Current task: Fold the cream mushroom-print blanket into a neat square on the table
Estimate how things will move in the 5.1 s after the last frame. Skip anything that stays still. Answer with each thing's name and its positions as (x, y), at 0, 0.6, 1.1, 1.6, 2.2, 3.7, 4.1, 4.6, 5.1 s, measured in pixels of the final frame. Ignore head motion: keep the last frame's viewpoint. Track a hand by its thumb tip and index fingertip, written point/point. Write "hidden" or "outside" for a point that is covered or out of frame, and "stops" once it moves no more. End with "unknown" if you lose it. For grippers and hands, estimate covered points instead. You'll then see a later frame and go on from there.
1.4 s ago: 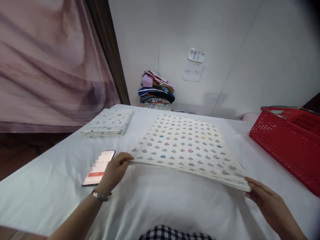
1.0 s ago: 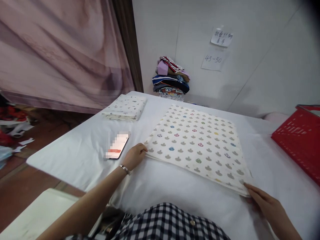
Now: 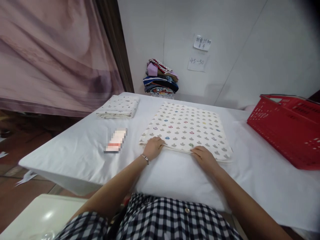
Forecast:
left hand: (163, 145)/(165, 145) (175, 148)/(177, 149) (179, 152)/(180, 151) (180, 148)/(179, 150) (179, 147)/(179, 151) (180, 151)/(181, 149) (181, 149)/(180, 149) (180, 151)/(180, 153) (180, 149)/(180, 152)
right hand: (194, 153)/(190, 152) (194, 152)/(189, 152) (194, 152)/(189, 153) (191, 154)/(187, 152) (192, 152)/(186, 150) (190, 152)/(187, 152) (189, 152)/(186, 150) (190, 147)/(187, 147) (189, 147)/(186, 147)

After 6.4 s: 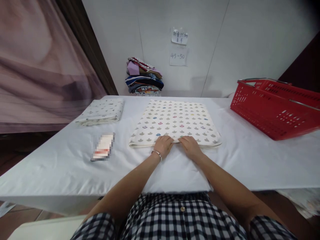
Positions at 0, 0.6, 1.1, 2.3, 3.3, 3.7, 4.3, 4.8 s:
left hand: (173, 143)/(174, 141) (173, 146)/(175, 146) (171, 146)/(173, 147) (160, 148)/(160, 148) (130, 151)/(133, 150) (131, 154)/(135, 152) (150, 149)/(152, 148) (148, 155)/(149, 154)

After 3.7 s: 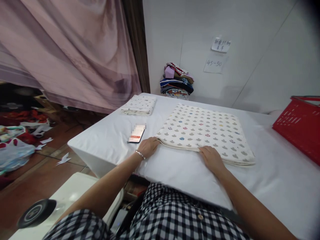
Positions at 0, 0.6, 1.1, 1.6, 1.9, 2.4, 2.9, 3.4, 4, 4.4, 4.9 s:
cream mushroom-print blanket: (206, 129) (204, 129) (203, 128) (203, 128) (203, 128) (203, 128) (200, 126) (198, 126) stops
left hand: (157, 145)/(160, 144) (173, 146)/(174, 145) (171, 150)/(172, 150) (172, 148)/(173, 149) (171, 148)/(172, 149) (171, 147)/(175, 145) (194, 148)/(196, 148) (197, 149)/(196, 150) stops
right hand: (201, 152)/(198, 150) (203, 151)/(200, 148) (201, 152)/(198, 150) (201, 152)/(198, 150) (201, 152)/(198, 150) (201, 152)/(198, 150) (201, 150)/(199, 151) (211, 155)/(208, 152) (259, 168)/(253, 164) (242, 160)/(238, 161) (242, 164)/(237, 164)

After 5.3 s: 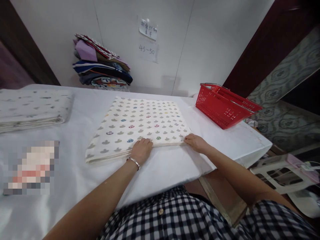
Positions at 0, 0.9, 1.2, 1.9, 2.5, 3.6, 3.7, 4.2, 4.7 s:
right hand: (187, 142)/(184, 144) (187, 143)/(185, 145) (186, 143)/(185, 145) (188, 142)/(186, 145) (187, 143)/(186, 146) (188, 143)/(184, 143) (188, 144)/(183, 142) (187, 143)/(183, 141) (194, 138)/(187, 137)

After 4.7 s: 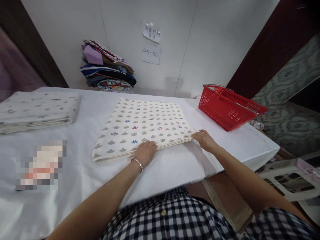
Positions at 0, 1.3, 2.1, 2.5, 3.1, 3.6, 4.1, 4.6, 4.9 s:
right hand: (197, 139)/(190, 138) (176, 138)/(174, 138) (175, 126)/(174, 128) (174, 124)/(173, 126) (177, 129)/(176, 131) (178, 146)/(175, 146) (179, 147)/(176, 148) (184, 149)/(179, 146) (188, 147)/(182, 144)

